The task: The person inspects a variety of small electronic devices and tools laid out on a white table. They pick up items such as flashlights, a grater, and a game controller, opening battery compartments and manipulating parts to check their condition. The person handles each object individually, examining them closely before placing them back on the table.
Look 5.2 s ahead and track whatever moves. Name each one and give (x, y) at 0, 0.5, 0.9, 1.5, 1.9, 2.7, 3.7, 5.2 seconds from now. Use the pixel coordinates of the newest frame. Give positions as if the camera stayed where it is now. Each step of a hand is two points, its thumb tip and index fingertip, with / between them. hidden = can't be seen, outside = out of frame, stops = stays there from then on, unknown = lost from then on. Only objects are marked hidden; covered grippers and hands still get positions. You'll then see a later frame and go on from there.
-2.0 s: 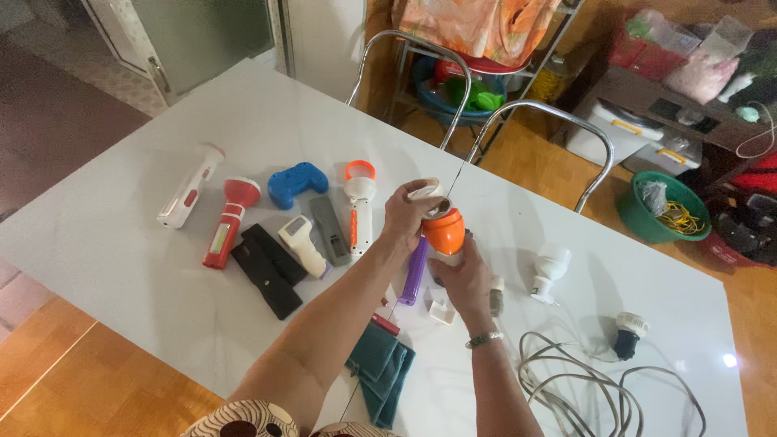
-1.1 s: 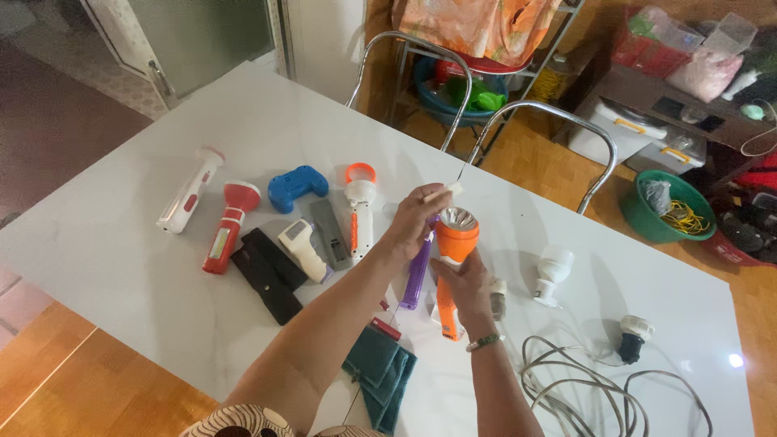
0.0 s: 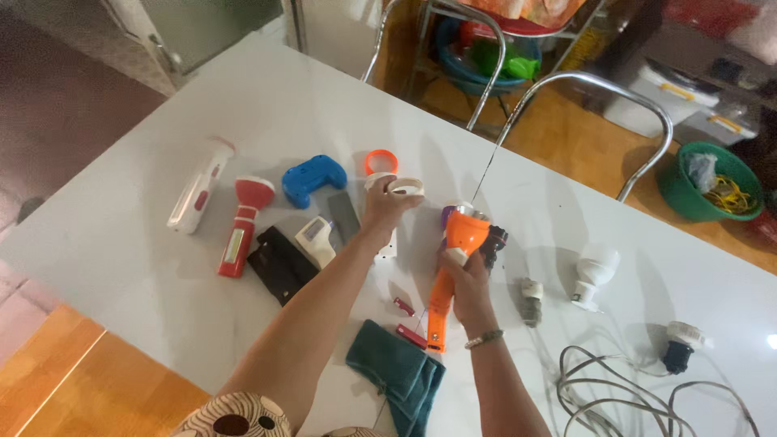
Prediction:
orange flashlight: (450, 274) (430, 265) (428, 268) (430, 268) (425, 269) (413, 265) (440, 317) (440, 317)
small white lens ring: (407, 187) (430, 187) (433, 184) hidden hidden (423, 198) stops
purple flashlight: (446, 222) (446, 222) (446, 222) (446, 222) (446, 222) (461, 258) outside (594, 369)
wide white lens ring: (466, 209) (466, 209) (466, 209) (466, 209) (466, 209) (480, 203) (580, 239) (591, 224)
left hand: (419, 199)/(400, 179) (433, 201)/(426, 176) (434, 198)/(430, 168) (428, 188)/(424, 187) (441, 200)/(440, 184) (431, 227)/(416, 216) (628, 274)/(627, 256) (623, 245)/(612, 226)
right hand: (445, 254)/(449, 242) (418, 238)/(430, 235) (419, 238)/(435, 229) (414, 245)/(438, 233) (409, 241)/(434, 229) (452, 265)/(464, 262) (534, 327)/(525, 317) (554, 307)/(554, 277)

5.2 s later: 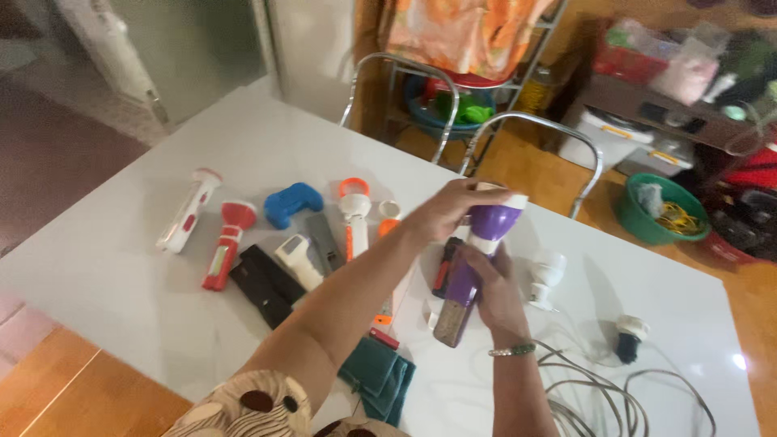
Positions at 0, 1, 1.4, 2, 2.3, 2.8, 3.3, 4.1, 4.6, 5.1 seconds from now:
wide white lens ring: (503, 197) (497, 188) (499, 188) (502, 194) (494, 190) (490, 190) (483, 190) (468, 195) (469, 197) (480, 199)
left hand: (506, 195)/(510, 192) (534, 202)/(478, 166) (501, 189)/(506, 189) (494, 186)/(498, 188) (505, 192)/(496, 186) (485, 182)/(494, 187) (506, 193)/(478, 177) (479, 181)/(466, 185) (480, 199)/(475, 189) (466, 185)/(477, 186)
right hand: (469, 251)/(471, 233) (466, 247)/(476, 235) (471, 243)/(469, 227) (473, 247)/(469, 235) (466, 247)/(465, 235) (465, 247)/(460, 232) (458, 247)/(471, 238) (449, 250)/(463, 239) (451, 255)/(459, 241) (456, 254)/(459, 244)

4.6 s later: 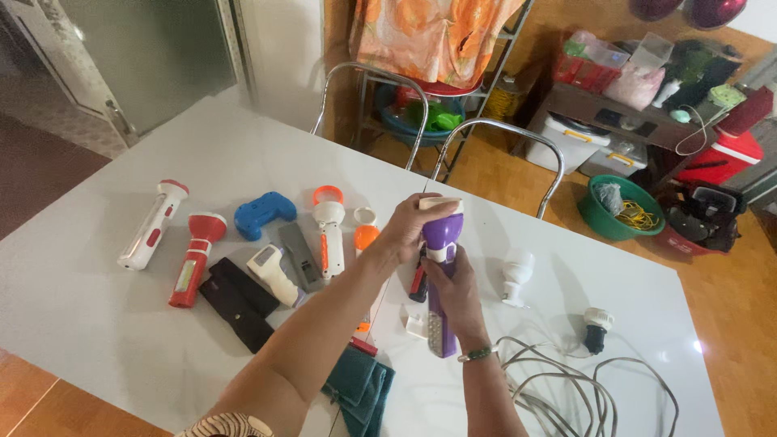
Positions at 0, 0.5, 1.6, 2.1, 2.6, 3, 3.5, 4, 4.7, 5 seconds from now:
purple flashlight: (441, 274) (442, 278) (442, 283) (446, 278) (424, 305) (411, 287) (408, 289) (411, 289) (406, 279) (407, 277)
wide white lens ring: (442, 204) (452, 205) (419, 216) (410, 226) (407, 221) (402, 208) (408, 222) (416, 218) stops
left hand: (452, 205)/(447, 196) (438, 193)/(449, 193) (410, 197)/(427, 209) (402, 209)/(418, 221) (413, 217)/(410, 218) (410, 211)/(398, 198) (411, 224)/(402, 214) (413, 220)/(410, 214) (414, 218)/(407, 203) (416, 222)/(407, 210)
right hand: (427, 262)/(434, 248) (432, 260)/(434, 250) (424, 285)/(438, 269) (435, 294)/(454, 263) (416, 287)/(420, 280) (404, 269)/(407, 267) (400, 270)/(409, 268) (396, 267)/(415, 263) (390, 261)/(408, 259) (391, 261)/(410, 248)

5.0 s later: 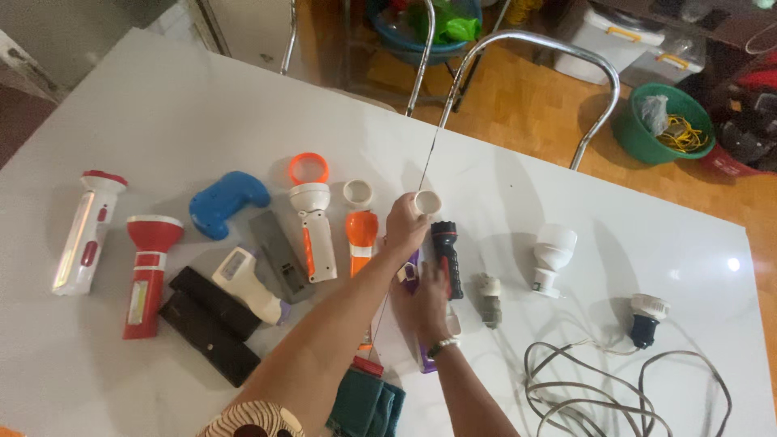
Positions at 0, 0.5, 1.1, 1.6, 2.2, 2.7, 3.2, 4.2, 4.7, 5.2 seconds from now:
purple flashlight: (415, 291) (413, 305) (418, 327) stops
black and red flashlight: (447, 260) (444, 253) (480, 308) (497, 320) (500, 296) (496, 296) (493, 291) (496, 310) (506, 308) (541, 274)
black lens ring: (443, 227) (443, 226) (510, 265) (528, 273) (526, 245) (528, 246) (526, 238) (545, 262) (543, 262) (561, 219)
left hand: (424, 212)/(413, 194) (429, 245)/(421, 229) (541, 272)/(544, 264) (590, 342)/(586, 328) (607, 293)/(575, 281) (612, 298)/(575, 288) (617, 284)/(557, 286) (622, 336)/(589, 310) (626, 328)/(585, 302) (656, 273)/(594, 257)
right hand: (393, 279)/(418, 260) (430, 262)/(451, 265) (502, 357)/(480, 319) (491, 396)/(492, 391) outside/(514, 348) (531, 404)/(493, 352) outside/(490, 360) outside/(493, 357) (514, 410)/(509, 352) (549, 356)/(547, 330)

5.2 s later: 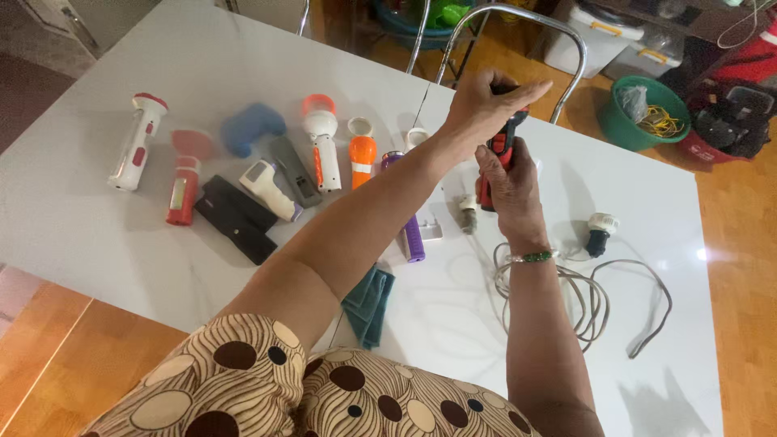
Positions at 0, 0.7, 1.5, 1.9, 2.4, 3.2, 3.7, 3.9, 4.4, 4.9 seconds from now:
black and red flashlight: (498, 152) (492, 155) (479, 165) (485, 167) (485, 163) (479, 165) (472, 174) (470, 177) (468, 178) (471, 188)
black lens ring: (507, 95) (506, 94) (486, 112) (498, 113) (499, 108) (488, 104) (456, 127) (449, 138) (448, 147) (450, 146)
left hand: (547, 86)/(519, 99) (536, 96)/(510, 79) (519, 108)/(485, 101) (500, 103)/(501, 108) (497, 89)/(506, 109) (503, 92)/(498, 110) (448, 104)/(460, 122) (440, 116)/(454, 133) (442, 126)/(454, 139) (438, 125)/(455, 142)
right hand: (481, 148)/(486, 149) (478, 149)/(476, 149) (462, 165)/(468, 164) (484, 161)/(470, 155) (484, 156)/(471, 152) (470, 164)/(469, 170) (461, 194)/(482, 160) (467, 206)/(483, 164) (471, 207)/(483, 164) (456, 201)/(465, 190)

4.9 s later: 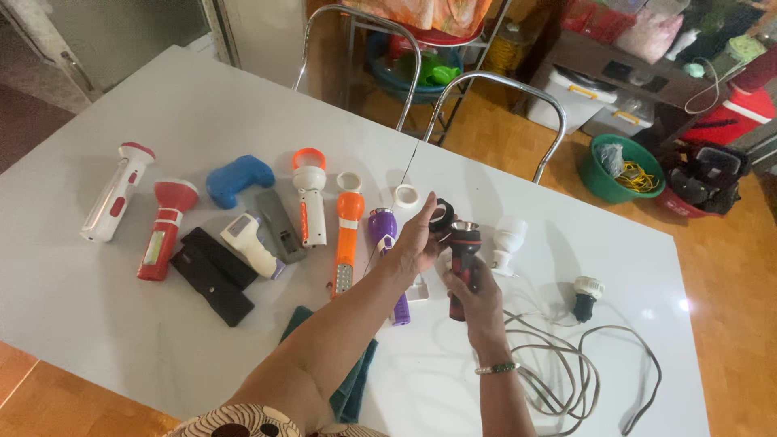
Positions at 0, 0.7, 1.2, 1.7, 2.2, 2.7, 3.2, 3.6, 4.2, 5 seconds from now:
black and red flashlight: (463, 269) (482, 238) (471, 227) (461, 231) stops
dark green cloth: (341, 370) (341, 370) (341, 370) (341, 370) (341, 370) (341, 353) (316, 357) (191, 309) (164, 334) (164, 334)
red lighter: (354, 318) (354, 318) (354, 318) (354, 318) (354, 318) (354, 318) (349, 306) (347, 298) (379, 323) (450, 314)
small red clip-like tool: hidden hidden hidden hidden hidden hidden hidden hidden (324, 290) (387, 307)
left hand: (429, 195)/(445, 210) (458, 209)/(450, 200) (449, 225)/(443, 207) (446, 224)/(438, 201) (439, 299)/(442, 285) (338, 355)/(299, 311) (296, 352)/(286, 328) (179, 319)/(158, 294) (327, 322)/(332, 300) (383, 337)/(384, 307)
right hand: (446, 275)/(455, 262) (471, 239)/(478, 233) (463, 230)/(472, 219) (456, 235)/(467, 233) (463, 238)/(479, 222) (349, 371)/(364, 321) (343, 338)/(354, 323) (343, 317)/(352, 310) (368, 335)/(374, 329) (441, 318)/(449, 324)

